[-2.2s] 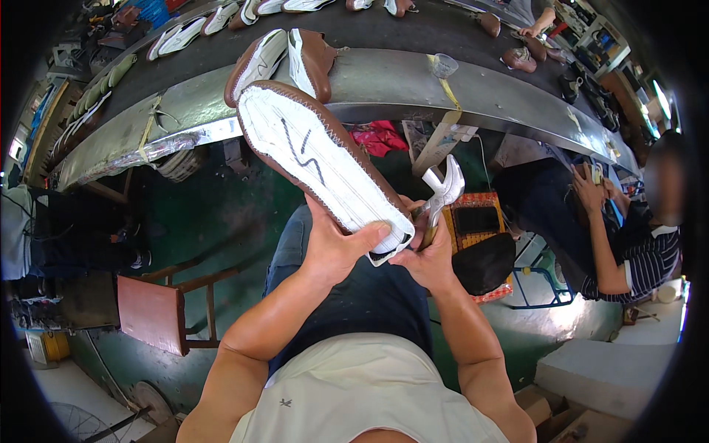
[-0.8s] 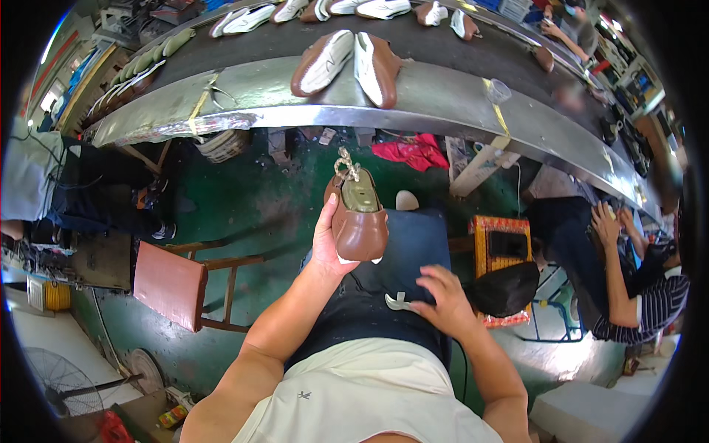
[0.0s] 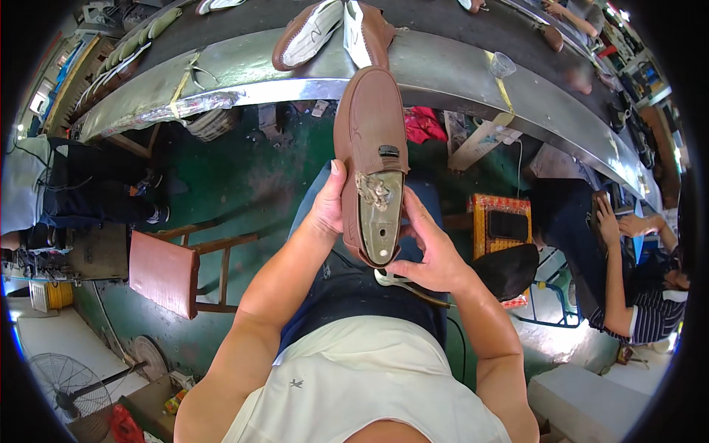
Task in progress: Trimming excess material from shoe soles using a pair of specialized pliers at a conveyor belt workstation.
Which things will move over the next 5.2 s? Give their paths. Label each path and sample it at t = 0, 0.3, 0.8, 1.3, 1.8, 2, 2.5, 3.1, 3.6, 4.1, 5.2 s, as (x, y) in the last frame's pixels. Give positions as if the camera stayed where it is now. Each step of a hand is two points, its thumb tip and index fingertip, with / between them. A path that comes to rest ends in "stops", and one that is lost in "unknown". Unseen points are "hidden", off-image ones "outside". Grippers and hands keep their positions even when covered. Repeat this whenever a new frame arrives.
brown leather shoe on a last: (371, 166) (380, 204) (394, 210) (412, 190) (473, 57) (471, 35) (480, 31) (499, 39) stops
brown shoe with white underside: (307, 34) (307, 34) (307, 34) (307, 34) (311, 35) (333, 32) stops
brown shoe with white underside: outside outside outside outside outside outside outside outside outside (271, 10) (258, 41)
left hand: (322, 161)/(387, 162) (352, 178)/(393, 183) (373, 188)/(404, 194) (381, 179)/(384, 158) (308, 56)/(290, 52) (335, 58)/(317, 50) (213, 74)/(196, 69) (297, 0)/outside outside (242, 60)/(227, 43) outside
right hand: (387, 271)/(401, 188) (391, 265)/(405, 208) (435, 209)/(413, 206) (422, 270)/(434, 200) (496, 42)/(472, 45) (472, 13)/(464, 20) (460, 30)/(476, 16) (439, 32)/(442, 24) (430, 31)/(432, 28) stops

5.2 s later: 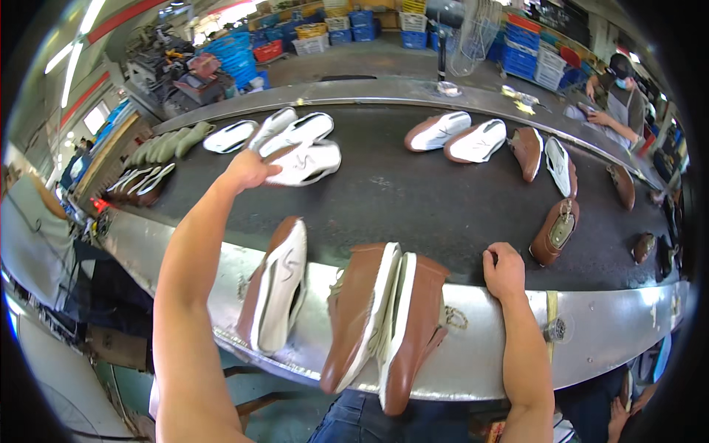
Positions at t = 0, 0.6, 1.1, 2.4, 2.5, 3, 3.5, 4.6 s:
metal lasting pliers: hidden hidden outside (482, 325) (503, 369) (468, 436) outside (417, 442)
brown shoe with white underside: (413, 330) (413, 330) (413, 330) (433, 363) (439, 413) outside outside outside
brown shoe with white underside: (299, 164) (224, 299) stops
left hand: (279, 171)/(261, 170) (288, 409)/(278, 397) (305, 430)/(295, 427) outside/(369, 433) outside/(374, 419) outside outside outside/(391, 442)
right hand: (486, 254)/(490, 253) outside outside (441, 401)/(445, 387) outside/(460, 432) outside outside outside

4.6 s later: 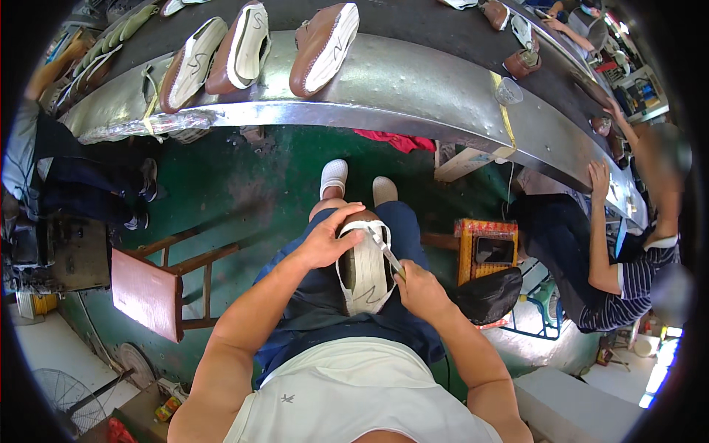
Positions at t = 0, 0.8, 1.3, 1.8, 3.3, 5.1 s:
metal lasting pliers: (388, 253) (413, 252) (421, 274) (397, 293) (408, 237) (404, 274)
brown shoe with white underside: (364, 264) (374, 257) (384, 263) (392, 270) (390, 255) (384, 268)
left hand: (361, 232)/(364, 209) (359, 256)/(352, 238) (376, 292)/(362, 247) (371, 302)/(360, 260) (387, 276)/(392, 247) (365, 258)/(367, 256)
right hand: (394, 275)/(398, 263) (398, 265)/(403, 266) (419, 293)/(422, 287) (419, 306)/(417, 287) (416, 254)/(421, 251) (416, 299)/(422, 291)

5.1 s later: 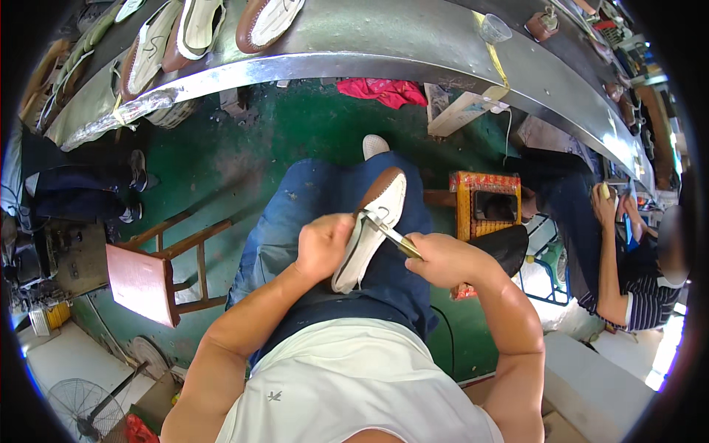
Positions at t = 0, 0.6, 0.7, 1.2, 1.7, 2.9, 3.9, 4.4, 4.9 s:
metal lasting pliers: (392, 235) (391, 229) (391, 231) (404, 255) (396, 206) (371, 260) (375, 288) (375, 297) (390, 259)
left hand: (348, 219)/(351, 217) (368, 211)/(368, 191) (370, 211)/(370, 191) (381, 210)/(377, 197) (379, 210)/(375, 202) (376, 219)/(371, 212) (369, 231)/(357, 202) (368, 253)/(350, 213) (360, 271)/(346, 223)
right hand: (407, 264)/(414, 254) (396, 250)/(402, 239) (391, 255)/(398, 248) (405, 266)/(392, 274) (408, 227)/(412, 240) (389, 285)/(396, 275) (394, 304)/(397, 297) (401, 312)/(400, 307) (392, 284)/(398, 280)

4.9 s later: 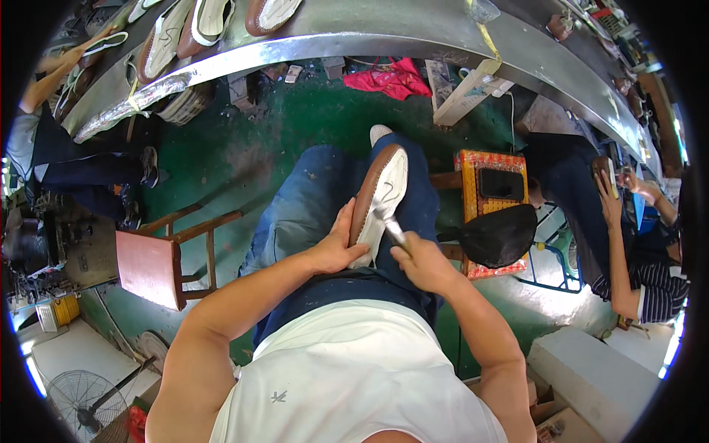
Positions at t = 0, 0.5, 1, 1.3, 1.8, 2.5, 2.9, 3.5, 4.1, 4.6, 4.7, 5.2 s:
metal lasting pliers: (393, 229) (411, 215) (412, 211) (423, 218) (418, 210) (420, 204) (416, 217) (373, 222) (357, 202) (346, 183) (348, 188) (380, 211)
brown shoe with white underside: (379, 205) (374, 208) (376, 208) (371, 201) outside outside stops
brown shoe with white underside: (274, 14) (274, 14) (274, 14) (274, 14) (274, 14) outside (308, 46) (329, 216) (323, 208) (323, 204) (319, 203) (356, 200)
left hand: (364, 246)/(349, 200) (371, 176)/(379, 180) (376, 171)/(383, 180) (375, 181)/(371, 171) outside outside outside/(319, 7) (327, 184)/(328, 145) (314, 178)/(318, 150) (312, 176)/(315, 147) (309, 176)/(308, 142) (337, 228)/(317, 181)
right hand: (396, 255)/(403, 251) (417, 232)/(410, 235) (413, 228)/(410, 230) (418, 236)/(411, 235) (414, 225)/(404, 228) (415, 214)/(404, 219) (408, 230)/(401, 230) (376, 255)/(366, 242) (371, 227)/(371, 211) (355, 210)/(361, 204) (357, 210)/(365, 203) (377, 199)/(374, 187)

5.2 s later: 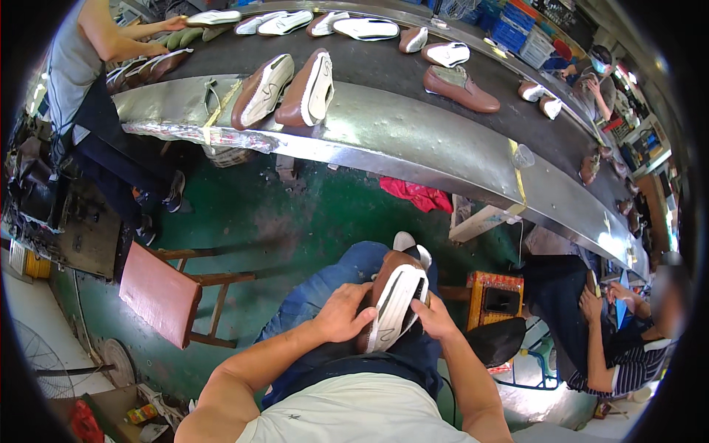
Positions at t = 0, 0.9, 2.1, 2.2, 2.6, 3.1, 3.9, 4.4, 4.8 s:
metal lasting pliers: (415, 314) (436, 343) (416, 319) (419, 321) (421, 330) (412, 330) (442, 308) (418, 309) (451, 327)
brown shoe with white underside: (393, 301) (420, 316) (411, 308) (411, 308) (409, 307) (411, 307) (412, 300) (412, 301) (425, 291)
left hand: (378, 321)/(367, 279) (400, 306)/(405, 294) (394, 333)/(393, 293) (396, 336)/(396, 296) (391, 335)/(392, 293) (384, 286)/(391, 292) (405, 307)/(415, 285) (394, 317)/(385, 291) (401, 309)/(420, 262)
right hand: (409, 303)/(406, 293) (424, 338)/(424, 319) (440, 334)/(439, 316) (436, 337)/(436, 326) (428, 350)/(426, 333) (413, 348)/(421, 340) (443, 325)/(445, 326) (426, 321)/(430, 322) (450, 335)/(438, 337)

